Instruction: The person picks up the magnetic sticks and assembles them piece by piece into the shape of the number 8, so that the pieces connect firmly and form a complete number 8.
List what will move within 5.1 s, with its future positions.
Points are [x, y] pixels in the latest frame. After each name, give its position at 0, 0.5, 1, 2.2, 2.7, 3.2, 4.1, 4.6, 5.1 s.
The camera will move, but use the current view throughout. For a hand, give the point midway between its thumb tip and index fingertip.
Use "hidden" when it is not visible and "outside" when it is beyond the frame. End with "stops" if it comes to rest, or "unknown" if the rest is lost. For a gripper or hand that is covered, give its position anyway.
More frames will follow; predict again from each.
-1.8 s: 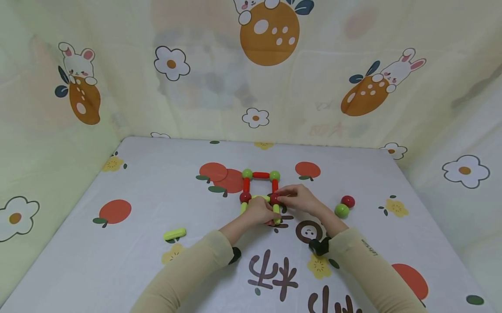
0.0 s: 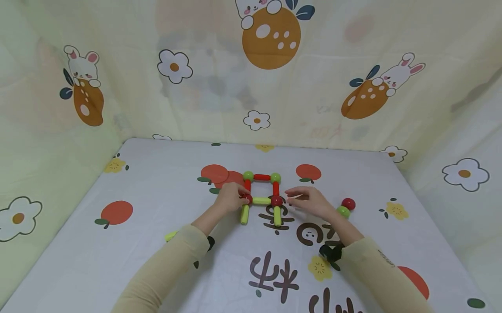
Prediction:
green magnetic ball: [344, 213] [344, 213] [344, 213] [339, 216] [333, 215] [316, 217] [281, 218] [263, 224] [253, 231]
right hand: [294, 196] [319, 195] [340, 199] [343, 211] [337, 211] [322, 212] [289, 215] [270, 221] [260, 226]

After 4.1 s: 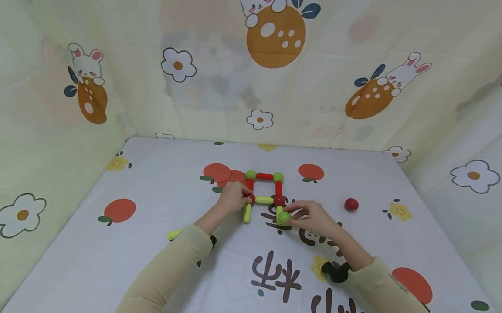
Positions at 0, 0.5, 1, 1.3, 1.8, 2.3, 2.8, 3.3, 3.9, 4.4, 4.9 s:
green magnetic ball: [284, 218] [266, 223] [255, 230] [250, 230] stops
right hand: [292, 215] [273, 221] [263, 226] [257, 227] [256, 225] [257, 225] [256, 225] [267, 218] [298, 204] [323, 200] [351, 196]

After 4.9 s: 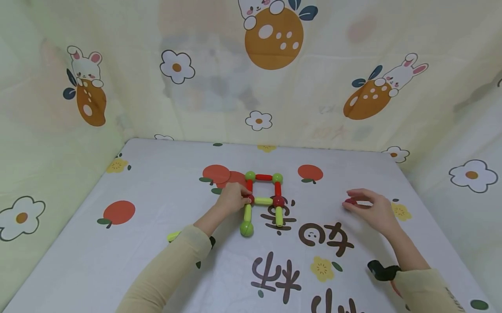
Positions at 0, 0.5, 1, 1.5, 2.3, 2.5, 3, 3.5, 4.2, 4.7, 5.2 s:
red magnetic ball: [351, 204] [351, 204] [350, 206] [349, 206] [323, 219] [314, 224] [302, 229] [290, 233] [281, 232] stops
right hand: [350, 197] [362, 197] [359, 198] [355, 200] [329, 215] [321, 220] [309, 225] [298, 228] [290, 229] stops

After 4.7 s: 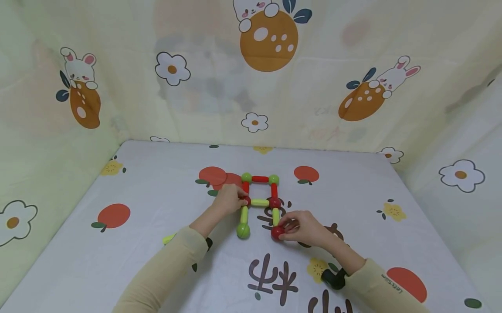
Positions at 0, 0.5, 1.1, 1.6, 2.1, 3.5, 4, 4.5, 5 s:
yellow-green magnetic stick: [169, 239] [169, 239] [169, 239] hidden hidden [176, 239] [183, 237] [223, 226] [252, 221]
left hand: [256, 197] [256, 197] [257, 192] [252, 189] [233, 192] [186, 238] [193, 237] [232, 226] [261, 221]

